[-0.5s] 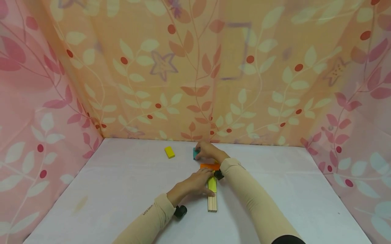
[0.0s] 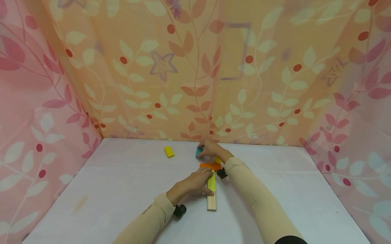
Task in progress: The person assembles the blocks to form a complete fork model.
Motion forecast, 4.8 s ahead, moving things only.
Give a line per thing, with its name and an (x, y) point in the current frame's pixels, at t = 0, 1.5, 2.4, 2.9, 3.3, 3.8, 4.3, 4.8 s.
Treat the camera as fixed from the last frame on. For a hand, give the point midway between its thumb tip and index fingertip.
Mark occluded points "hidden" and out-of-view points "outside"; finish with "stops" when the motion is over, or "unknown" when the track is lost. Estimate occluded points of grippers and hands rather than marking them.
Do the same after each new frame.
teal rectangular block: (199, 152) (210, 155) stops
left hand: (214, 185) (214, 186) (214, 186) (214, 186) (214, 186) (214, 185) (214, 188) (203, 177)
right hand: (197, 153) (208, 157) (207, 160) (208, 160) (208, 160) (209, 161) (212, 165) (211, 173)

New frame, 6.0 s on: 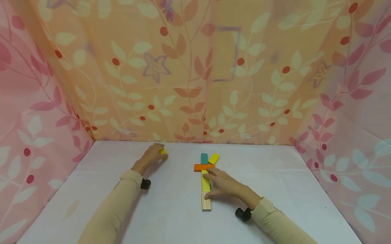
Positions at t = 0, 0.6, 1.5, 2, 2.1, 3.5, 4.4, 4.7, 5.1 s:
small yellow rectangular block: (163, 152) (163, 153) (163, 153) (166, 152) (167, 151) (188, 152) (195, 156) stops
left hand: (164, 152) (164, 154) (163, 154) (166, 153) (167, 152) (189, 153) (196, 158) stops

